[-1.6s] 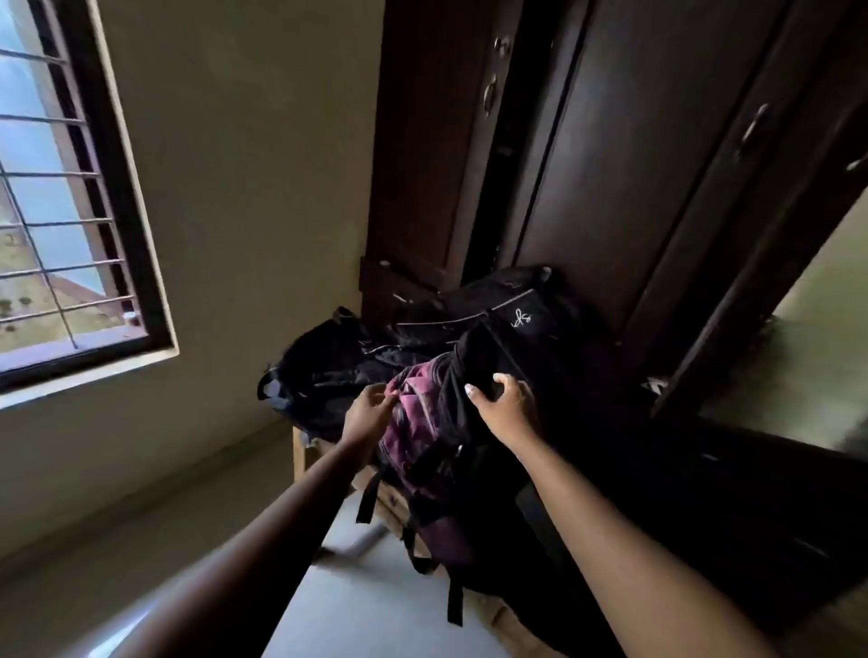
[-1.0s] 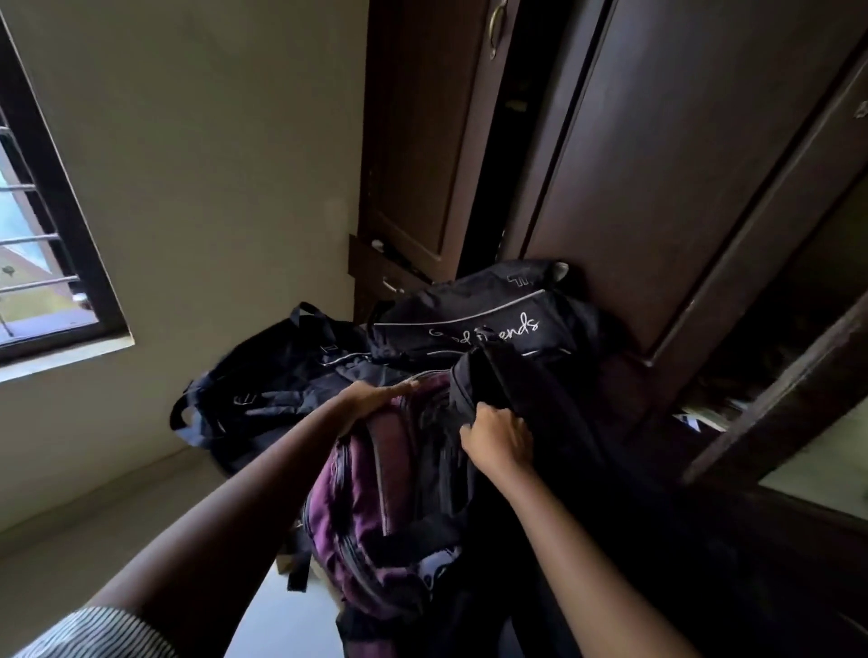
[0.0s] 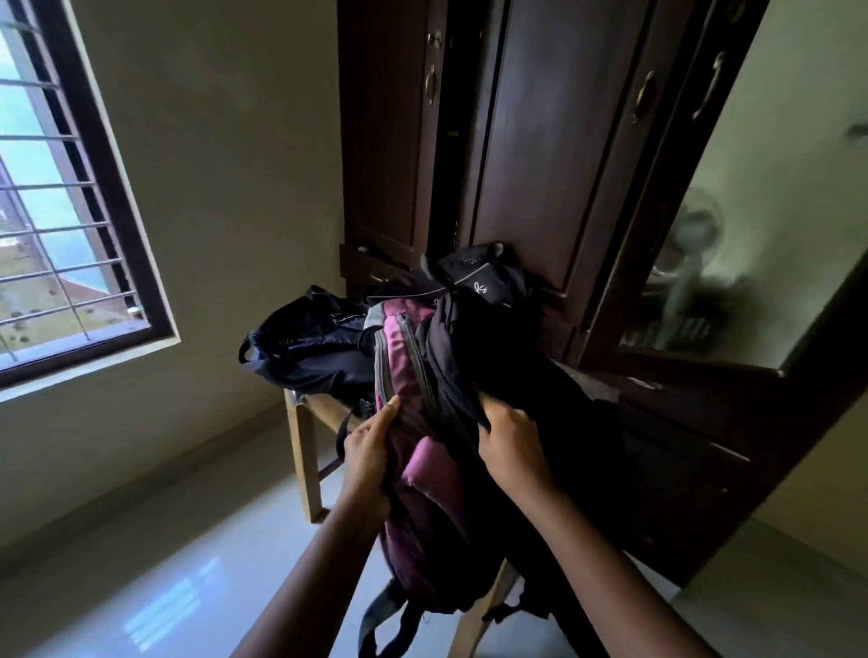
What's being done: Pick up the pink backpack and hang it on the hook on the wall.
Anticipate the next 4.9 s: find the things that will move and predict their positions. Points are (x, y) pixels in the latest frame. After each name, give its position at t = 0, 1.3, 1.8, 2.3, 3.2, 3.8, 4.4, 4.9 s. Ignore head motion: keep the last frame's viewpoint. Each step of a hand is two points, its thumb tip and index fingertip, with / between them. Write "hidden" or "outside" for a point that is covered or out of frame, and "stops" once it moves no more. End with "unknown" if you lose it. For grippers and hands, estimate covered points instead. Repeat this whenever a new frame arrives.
black backpack with grey stripe: (522, 434) hidden hidden hidden hidden outside stops

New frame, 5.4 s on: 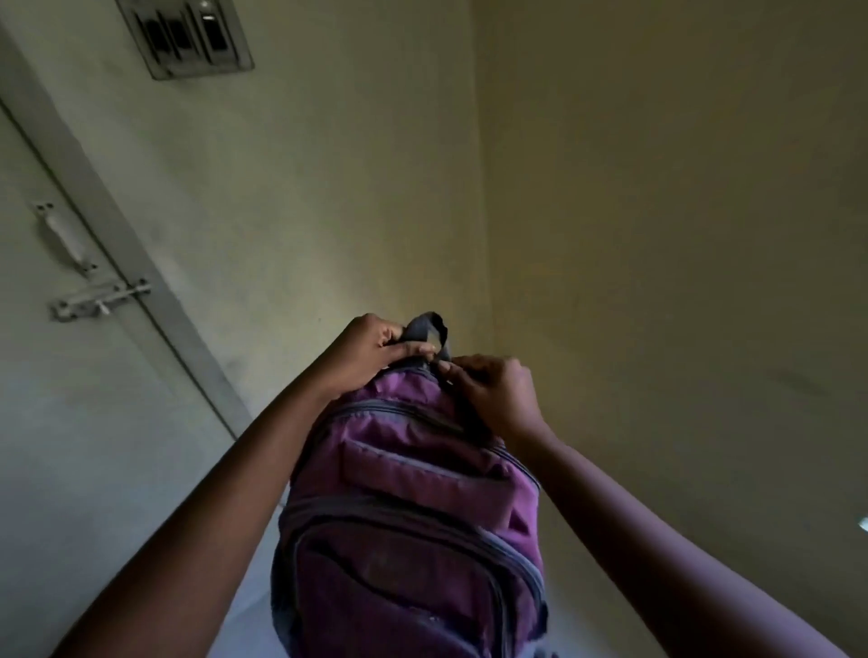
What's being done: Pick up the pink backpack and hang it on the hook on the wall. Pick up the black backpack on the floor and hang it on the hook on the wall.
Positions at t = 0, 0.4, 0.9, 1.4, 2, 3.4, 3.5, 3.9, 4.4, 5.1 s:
pink backpack: (411, 522) (507, 372) (563, 215) (633, 33) outside outside (593, 20) stops
left hand: (436, 351)/(403, 374) (463, 218)/(465, 214) (521, 27)/(532, 32) outside outside outside outside outside (570, 139)/(583, 156) outside
right hand: (442, 373)/(444, 374) (483, 212)/(482, 219) (557, 39)/(564, 39) outside outside outside outside outside (735, 129)/(739, 169) outside

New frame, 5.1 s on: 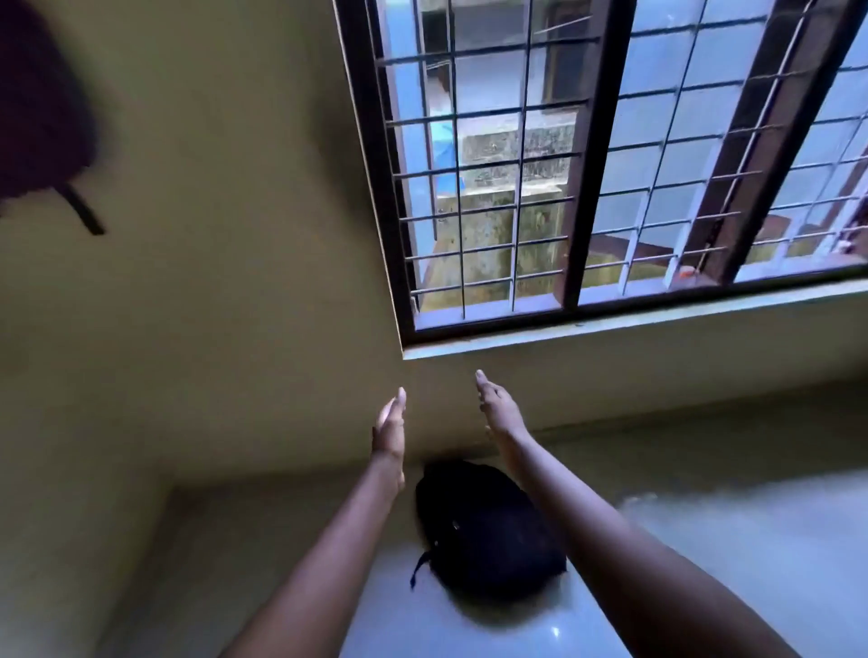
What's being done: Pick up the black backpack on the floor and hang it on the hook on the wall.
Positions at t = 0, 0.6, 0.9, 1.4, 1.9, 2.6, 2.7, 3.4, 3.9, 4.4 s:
black backpack with grey stripe: (486, 532) (486, 532) (486, 532) (494, 524) (484, 532) (484, 526) (479, 511) (496, 490) (495, 476) (491, 482)
left hand: (406, 396)/(404, 400) (431, 489)/(427, 497) (432, 532)/(433, 540) (440, 540)/(436, 544) (451, 493)/(442, 531) (460, 509)/(457, 506) (470, 504)/(465, 502) (483, 442)/(496, 453) (491, 448)/(473, 443) (484, 447)/(484, 431)
right hand: (471, 373)/(467, 388) (466, 482)/(473, 484) (446, 538)/(461, 520) (467, 551)/(457, 538) (482, 509)/(475, 503) (509, 509)/(497, 497) (507, 485)/(497, 479) (488, 447)/(514, 456) (529, 438)/(527, 444) (504, 390)/(507, 389)

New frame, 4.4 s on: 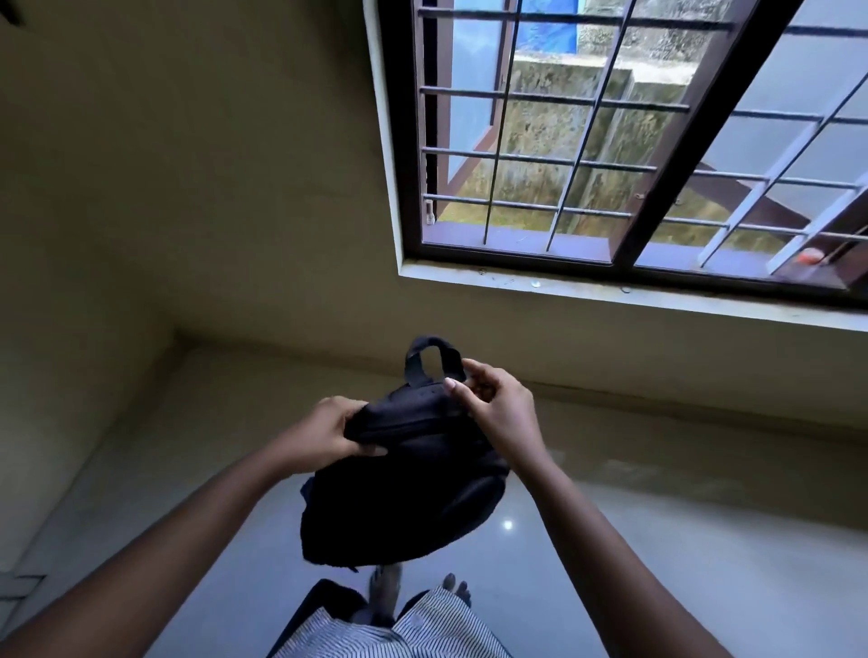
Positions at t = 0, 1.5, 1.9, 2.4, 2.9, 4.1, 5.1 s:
black backpack with grey stripe: (404, 475) (235, 231) (188, 73) outside outside outside outside
left hand: (388, 452)/(397, 431) (252, 112)/(266, 109) outside outside unknown
right hand: (446, 385)/(459, 377) (282, 122)/(294, 134) outside outside unknown

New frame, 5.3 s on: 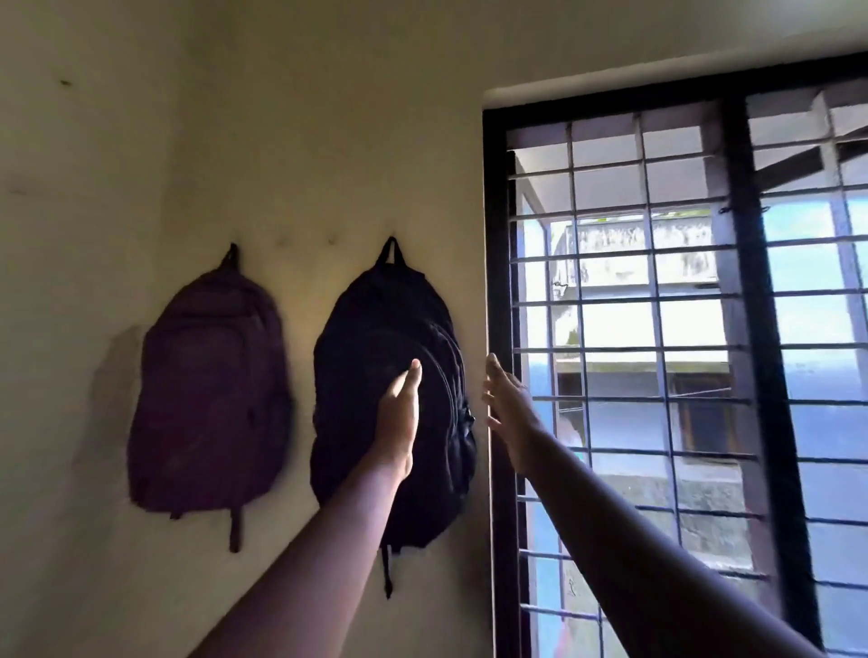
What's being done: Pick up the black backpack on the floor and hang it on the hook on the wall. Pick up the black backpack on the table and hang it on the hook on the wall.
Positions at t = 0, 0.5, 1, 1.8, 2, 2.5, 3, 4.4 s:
left hand: (419, 359)/(417, 367) outside/(546, 628) unknown
right hand: (485, 356)/(479, 370) outside unknown

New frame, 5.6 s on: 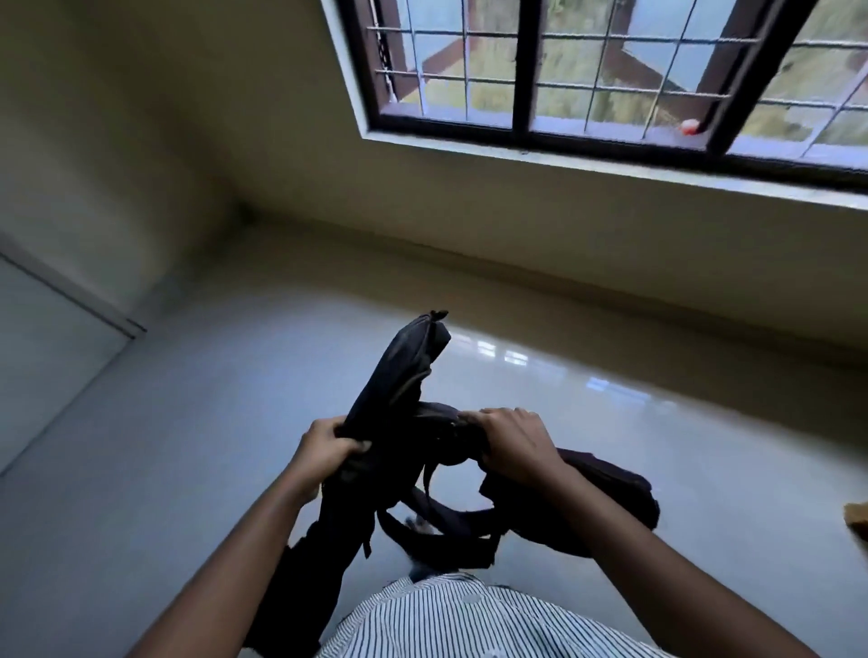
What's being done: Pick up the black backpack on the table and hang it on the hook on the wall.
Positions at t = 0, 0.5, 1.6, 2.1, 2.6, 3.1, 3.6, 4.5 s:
black backpack with green zipper pull: (359, 468) (250, 361) (240, 203) (231, 183) (225, 178) (221, 169) (228, 191) (119, 161)
black backpack with maroon trim: (549, 488) (389, 335) (332, 224) stops
left hand: (363, 453)/(371, 435) (255, 329)/(254, 319) (233, 184)/(236, 184) (208, 146)/(225, 158) (200, 143)/(200, 140) (209, 142)/(205, 119) (197, 163)/(194, 152) (75, 111)/(76, 115)
right hand: (481, 438)/(455, 415) (342, 304)/(325, 289) (260, 152)/(254, 159) (229, 135)/(241, 135) (224, 142)/(225, 155) (243, 125)/(230, 119) (219, 156)/(231, 163) (76, 112)/(81, 113)

